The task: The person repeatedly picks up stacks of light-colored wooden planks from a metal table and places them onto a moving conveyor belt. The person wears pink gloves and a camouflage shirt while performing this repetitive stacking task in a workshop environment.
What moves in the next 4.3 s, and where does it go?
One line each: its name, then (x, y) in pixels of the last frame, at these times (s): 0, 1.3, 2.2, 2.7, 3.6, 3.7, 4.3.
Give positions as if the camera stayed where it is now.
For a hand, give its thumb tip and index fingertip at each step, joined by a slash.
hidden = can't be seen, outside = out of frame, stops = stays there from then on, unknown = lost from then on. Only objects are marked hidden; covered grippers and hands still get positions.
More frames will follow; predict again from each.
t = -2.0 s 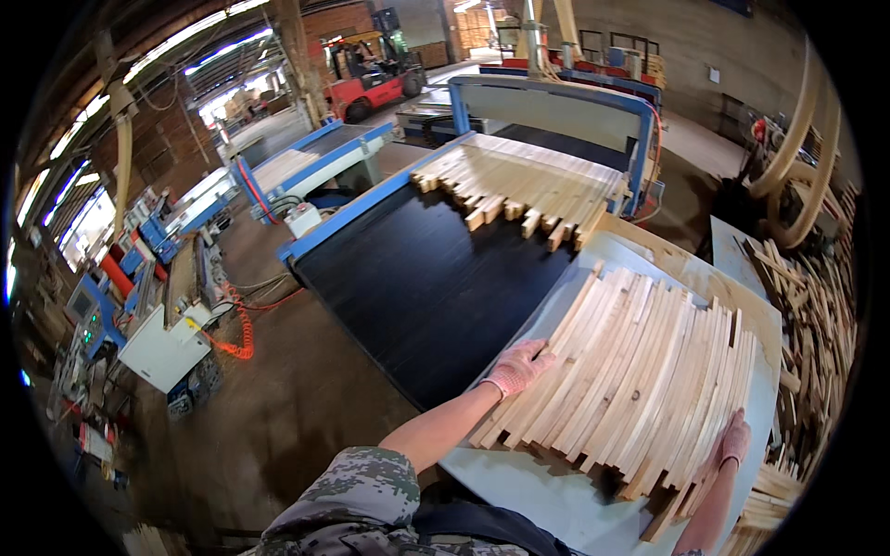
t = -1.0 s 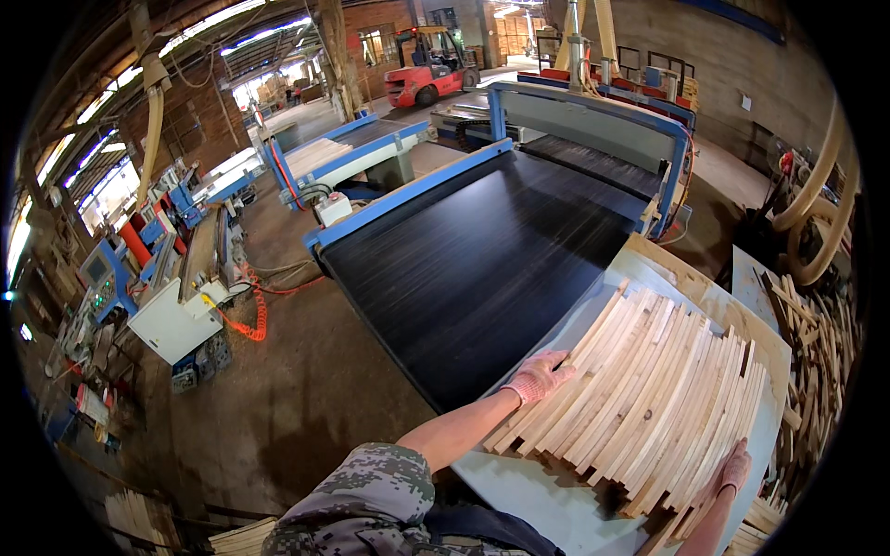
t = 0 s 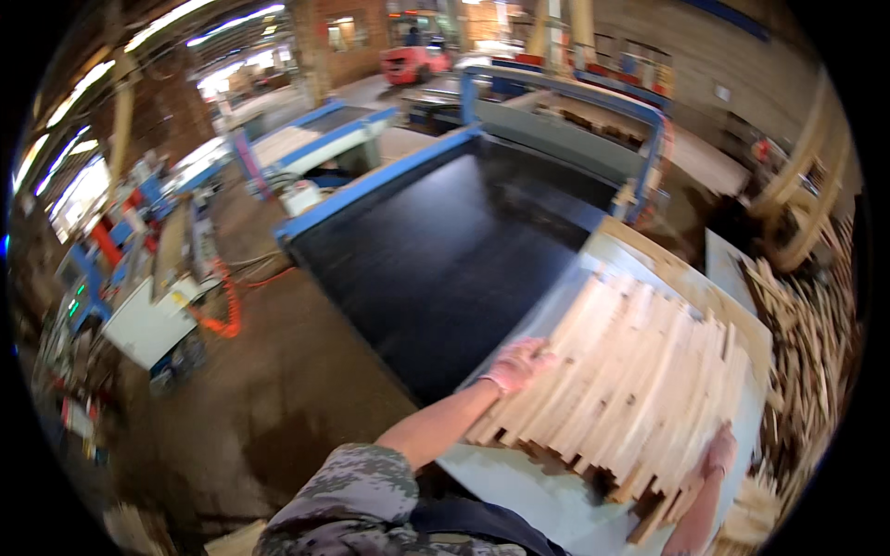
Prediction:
batch of pale wooden planks: (626, 389) (527, 330) (419, 230) (445, 234) hidden hidden hidden
left hand: (549, 357)/(539, 341) (460, 289)/(447, 266) (364, 223)/(359, 216) (446, 241)/(458, 242) (450, 505)/(444, 500) (453, 508)/(447, 503) outside
right hand: (726, 419)/(715, 432) (626, 406)/(625, 424) (450, 261)/(459, 275) (390, 399)/(395, 399) (349, 548)/(343, 539) (350, 548)/(343, 537) outside

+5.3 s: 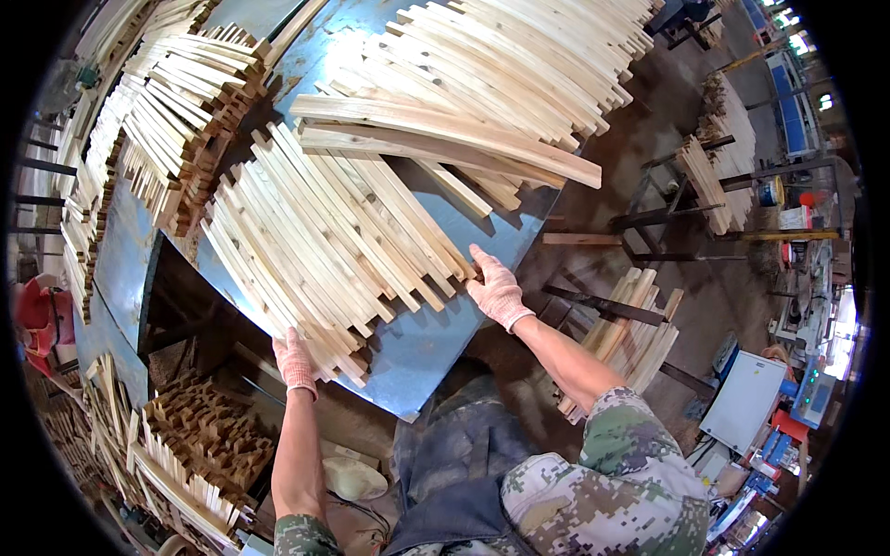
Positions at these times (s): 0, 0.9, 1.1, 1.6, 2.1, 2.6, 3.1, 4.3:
single long wooden plank: (442, 177) (414, 173) (416, 196) (407, 197) (399, 193) (345, 245) (348, 225) (646, 362)
small bunch of long wooden planks: (445, 135) (445, 135) (445, 135) (447, 118) (435, 106) (361, 228) (368, 215) (655, 366)
left hand: (291, 327)/(282, 331) (296, 330)/(261, 330) (373, 295)/(357, 278) (466, 224)/(460, 234) (453, 222)/(458, 238) (407, 324)/(418, 327) (446, 375)/(433, 345) (374, 433)/(375, 429)
right hand: (474, 282)/(474, 248) (483, 242)/(487, 230) (482, 276)/(487, 262) (508, 178)/(520, 116) (513, 148)/(519, 117) (410, 327)/(427, 280) (366, 301)/(371, 242) (621, 372)/(652, 361)

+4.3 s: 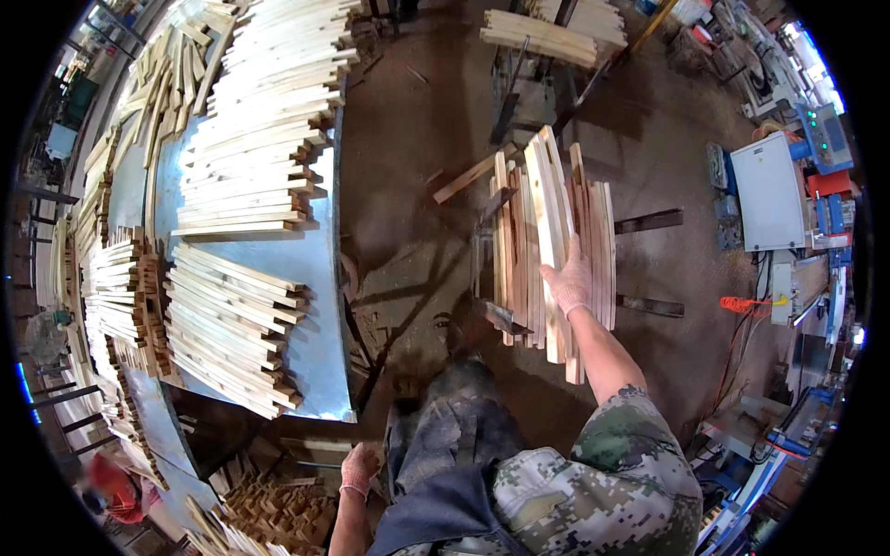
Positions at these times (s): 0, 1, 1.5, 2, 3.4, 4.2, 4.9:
batch of pale wooden planks: (229, 327) (229, 327) (230, 324) (289, 350) outside outside outside
single long wooden plank: (547, 243) (493, 244) (493, 244) hidden hidden hidden hidden
small bunch of long wooden planks: (562, 239) (496, 231) (496, 231) (496, 231) hidden hidden hidden
left hand: (362, 446)/(369, 443) (312, 440)/(324, 440) (232, 369)/(239, 395) (279, 402)/(283, 394) outside outside outside
right hand: (545, 268)/(578, 235) (454, 348)/(463, 345) (254, 263)/(268, 232) (337, 301)/(355, 287) (278, 509)/(287, 499) outside outside

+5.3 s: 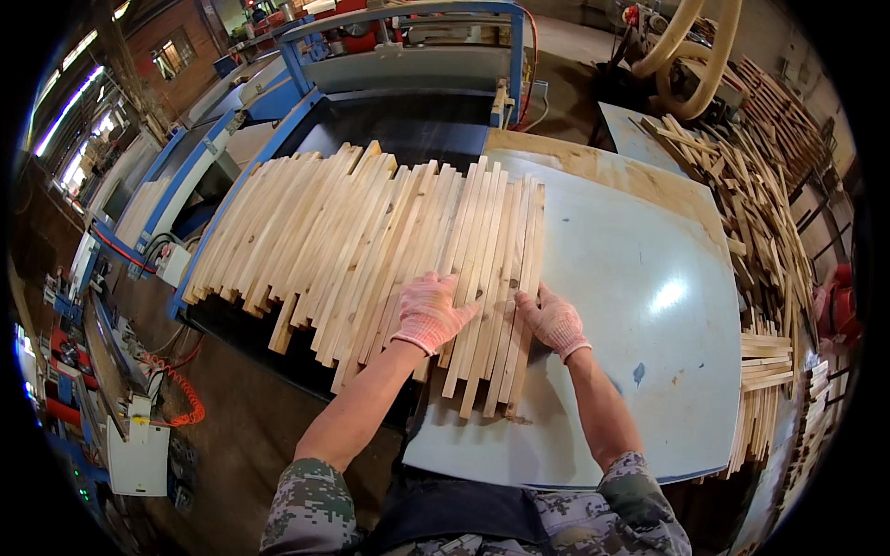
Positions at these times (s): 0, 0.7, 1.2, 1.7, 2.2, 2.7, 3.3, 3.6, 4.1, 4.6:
batch of pale wooden planks: (417, 271) (427, 144) stops
narrow bunch of pale wooden planks: (494, 285) (497, 288) (539, 325) (540, 285) (553, 289) (548, 295) (551, 307) (555, 297) (545, 326) (545, 326)
left hand: (472, 308)/(448, 284) (482, 284)/(448, 269) (474, 337)/(474, 329) (203, 272)/(177, 259) (189, 268)/(166, 253) (241, 357)/(251, 361) (317, 463)/(320, 467) (326, 442)/(329, 445) (342, 444)/(345, 449) (396, 463)/(406, 467)
right hand: (518, 293)/(538, 289) (522, 306)/(550, 293) (591, 345)/(613, 327) (512, 322)/(541, 281) (529, 324)/(552, 292) (515, 318)/(543, 293) (517, 317)/(544, 290) (524, 317)/(551, 287) (353, 460)/(366, 447) (464, 542)/(462, 545)

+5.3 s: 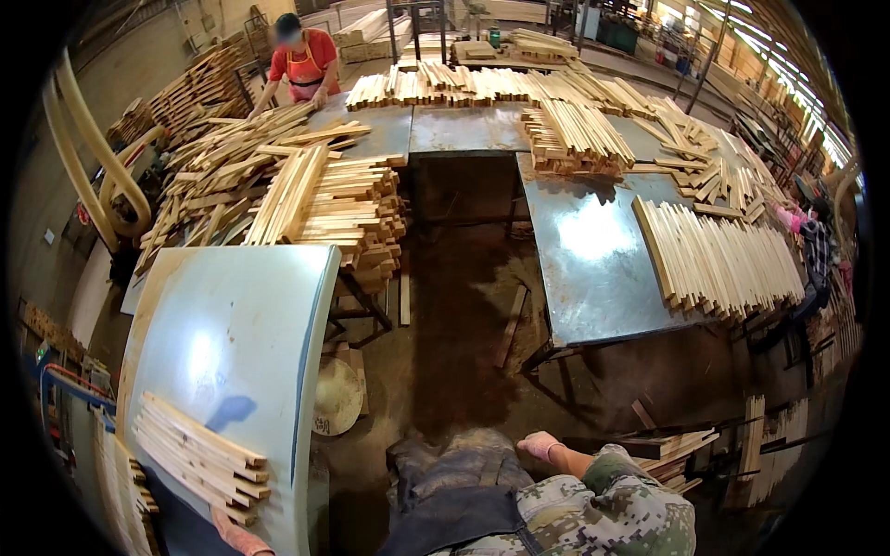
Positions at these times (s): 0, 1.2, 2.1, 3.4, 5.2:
left hand: (219, 513)/(209, 510) (464, 235)/(458, 237) (436, 142)/(435, 148) (451, 88)/(448, 87) (427, 94)/(414, 94)
right hand: (518, 448)/(522, 453) (514, 347)/(514, 352) (471, 138)/(478, 144) (462, 102)/(473, 93) (441, 97)/(449, 100)

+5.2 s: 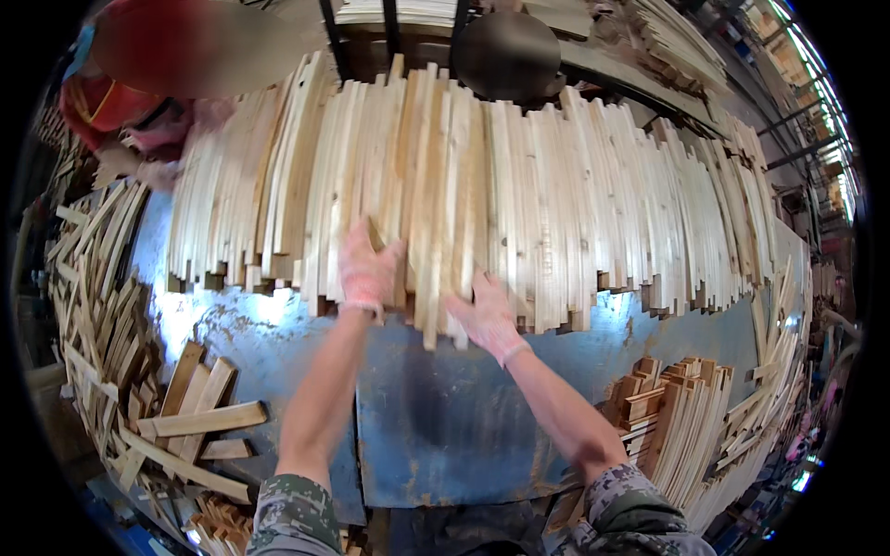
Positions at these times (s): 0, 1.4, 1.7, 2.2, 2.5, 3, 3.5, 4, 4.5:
bundle of tan wooden planks: (434, 202) outside outside outside outside outside stops
left hand: (401, 242)/(363, 217) outside outside outside outside/(311, 555) outside outside outside outside/(366, 555)
right hand: (447, 299)/(468, 268) (362, 546)/(362, 524) outside outside outside/(250, 552) outside (230, 512)/(230, 481) (244, 543)/(232, 517) (408, 486)/(423, 450)

